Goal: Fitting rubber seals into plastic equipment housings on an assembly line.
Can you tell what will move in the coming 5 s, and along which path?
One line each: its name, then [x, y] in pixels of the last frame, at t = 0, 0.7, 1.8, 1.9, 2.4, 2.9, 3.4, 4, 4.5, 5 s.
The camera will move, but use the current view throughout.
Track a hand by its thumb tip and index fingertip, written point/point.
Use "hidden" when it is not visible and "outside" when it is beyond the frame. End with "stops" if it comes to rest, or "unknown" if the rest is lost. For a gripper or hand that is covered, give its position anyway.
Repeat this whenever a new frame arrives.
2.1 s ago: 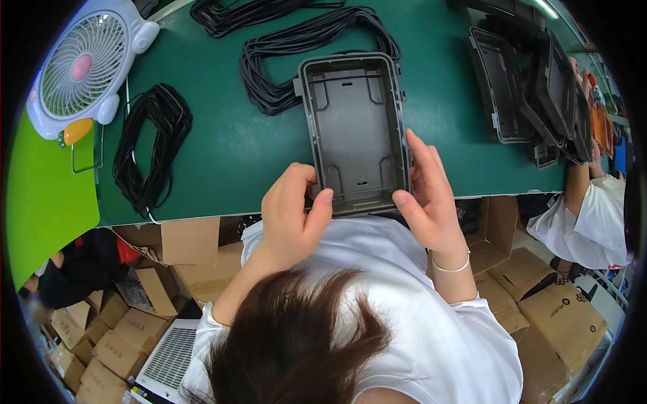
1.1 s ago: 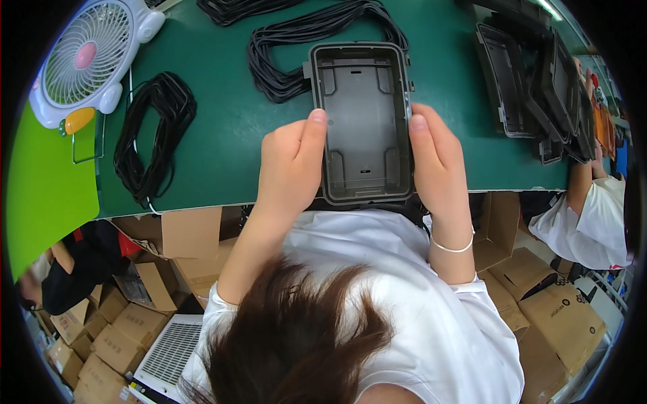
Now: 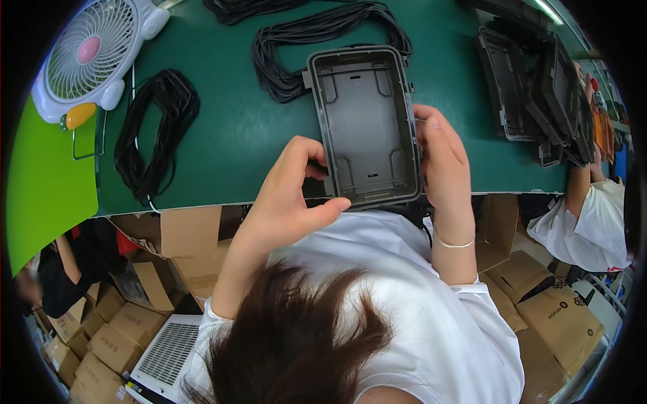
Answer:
dark grey plastic housing: [364, 127] [365, 133] [380, 141] [374, 151] [600, 123] [586, 122] [590, 118] stops
dark grey plastic housing: hidden hidden outside outside outside outside [324, 70] [325, 133] [326, 144] [326, 144]
left hand: [341, 201]/[327, 161] [335, 145]/[312, 173] [382, 121]/[392, 69] [387, 115]/[402, 67] outside outside [272, 55]/[260, 49] [259, 87]/[250, 57] [269, 52]/[259, 42] [344, 27]/[339, 17]
right hand: [427, 116]/[402, 114] [411, 172]/[410, 123] [370, 222]/[376, 174] [373, 223]/[364, 197] [594, 174]/[599, 159] [586, 140]/[592, 130] [469, 174]/[496, 74] [357, 191]/[332, 152] [434, 64]/[432, 48] [374, 10]/outside

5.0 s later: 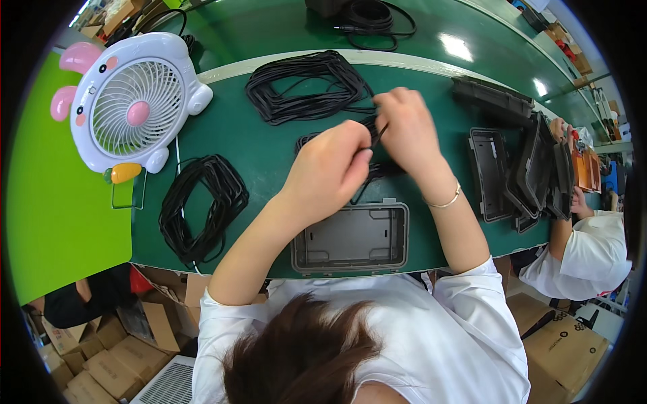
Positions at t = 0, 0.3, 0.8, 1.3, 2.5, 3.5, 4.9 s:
dark grey plastic housing: [350, 237] [350, 237] [350, 237] [350, 237] [350, 236] [369, 240] [370, 245]
black rubber seal loop: [372, 151] [372, 161] [348, 230] [347, 236] [348, 234] [370, 240] [370, 245]
left hand: [365, 151]/[362, 144] [324, 146]/[318, 142] [292, 229]/[284, 220] [288, 256]/[281, 266] [298, 260]/[286, 275] [311, 240]/[310, 227] [312, 250]/[300, 261]
right hand: [384, 116]/[382, 102] [428, 171]/[432, 163] [413, 207]/[419, 208] [413, 204]/[415, 199] [409, 200]/[405, 199] [433, 230]/[414, 190] [430, 236]/[434, 231]

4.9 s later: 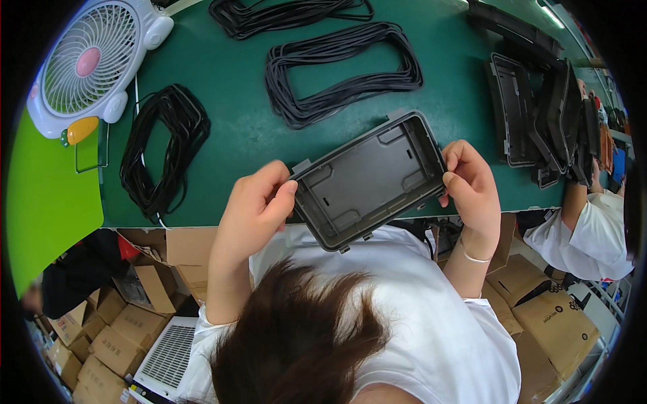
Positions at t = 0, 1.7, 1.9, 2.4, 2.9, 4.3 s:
dark grey plastic housing: [368, 181] [386, 164] [383, 171] [385, 167] [387, 168] [378, 159]
black rubber seal loop: [368, 181] [386, 164] [383, 171] [385, 168] [387, 168] [377, 159]
left hand: [294, 186]/[279, 201] [330, 122]/[335, 135] [331, 108]/[324, 133] [335, 109]/[328, 135] [338, 113]/[327, 136] [337, 124]/[332, 159]
right hand: [443, 175]/[448, 169] [429, 99]/[406, 95] [414, 96]/[394, 95] [412, 99]/[396, 100] [415, 100]/[396, 97] [416, 106]/[401, 106]

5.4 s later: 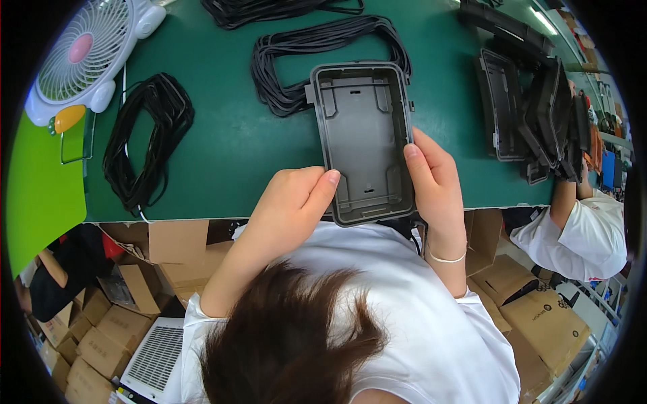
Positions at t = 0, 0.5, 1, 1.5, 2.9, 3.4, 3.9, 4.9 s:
dark grey plastic housing: [364, 143] [363, 137] [363, 139] [360, 138] [443, 226] hidden hidden hidden
dark grey plastic housing: hidden hidden hidden hidden hidden outside hidden [309, 162]
left hand: [336, 174]/[313, 200] [336, 173]/[312, 193] [338, 187]/[316, 195] [332, 198]/[313, 188] [245, 62]/[248, 76] outside unknown
right hand: [404, 147]/[388, 127] [407, 145]/[391, 131] [409, 169]/[400, 138] [430, 167]/[411, 136] [438, 236]/[438, 232] [450, 205]/[440, 197] [490, 246]/[486, 250] [369, 190]/[346, 142]

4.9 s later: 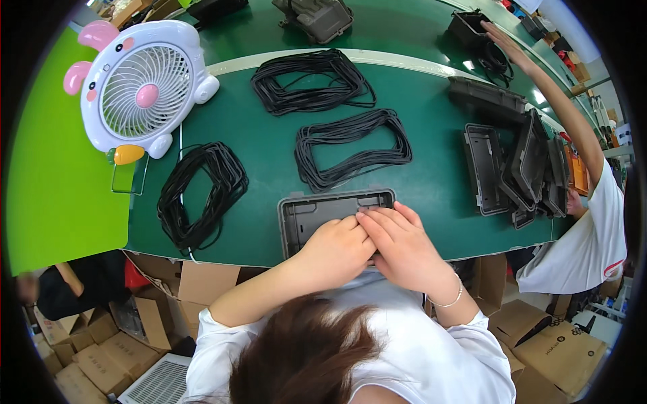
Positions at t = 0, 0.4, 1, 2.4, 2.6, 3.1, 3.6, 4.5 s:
dark grey plastic housing: [337, 228] [351, 232] [351, 232] [351, 232] [351, 232] [353, 235] stops
black rubber seal loop: hidden hidden hidden [364, 184] [352, 220] [351, 228] stops
left hand: [362, 255]/[367, 239] [300, 143]/[289, 143] [292, 145]/[286, 143] [289, 199]/[287, 184] [274, 208]/[276, 199] [298, 247]/[292, 241] [305, 279]/[293, 282] [306, 274]/[300, 289]
right hand: [382, 249]/[365, 213] [474, 355]/[462, 351] [431, 201]/[424, 196] [430, 179]/[429, 174] [426, 241]/[425, 232] [412, 193]/[415, 195] [416, 203]/[419, 203] [410, 197]/[403, 191]

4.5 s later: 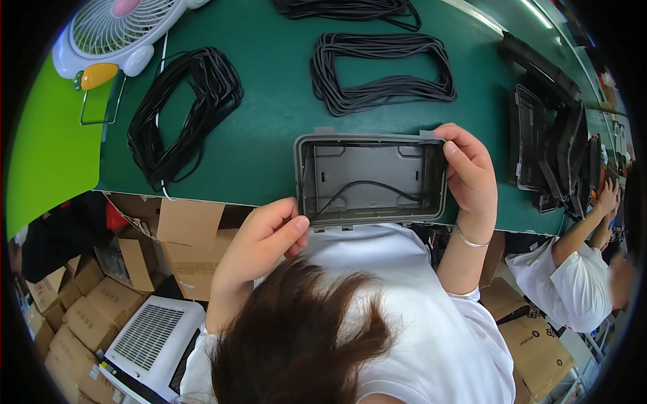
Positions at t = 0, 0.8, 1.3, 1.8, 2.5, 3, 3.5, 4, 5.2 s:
dark grey plastic housing: [371, 180] [373, 181] [372, 184] [376, 177] [375, 177] [373, 176] [378, 170] [393, 165] [415, 164]
black rubber seal loop: [370, 169] [372, 172] [372, 173] [376, 168] [378, 166] [377, 166] [380, 164] [392, 165] [414, 164]
left hand: [306, 218]/[297, 236] [305, 221]/[292, 237] [303, 223]/[294, 236] [309, 218]/[298, 228] [302, 209]/[299, 220] [302, 209]/[301, 220] [313, 164]/[321, 118] [301, 162]/[306, 138] [331, 176]/[326, 172]
right hand: [444, 142]/[435, 134] [447, 152]/[438, 140] [445, 152]/[440, 143] [455, 152]/[460, 145] [451, 155]/[457, 152] [444, 147]/[436, 142] [425, 180]/[445, 140] [451, 172]/[460, 135] [470, 167]/[481, 163]

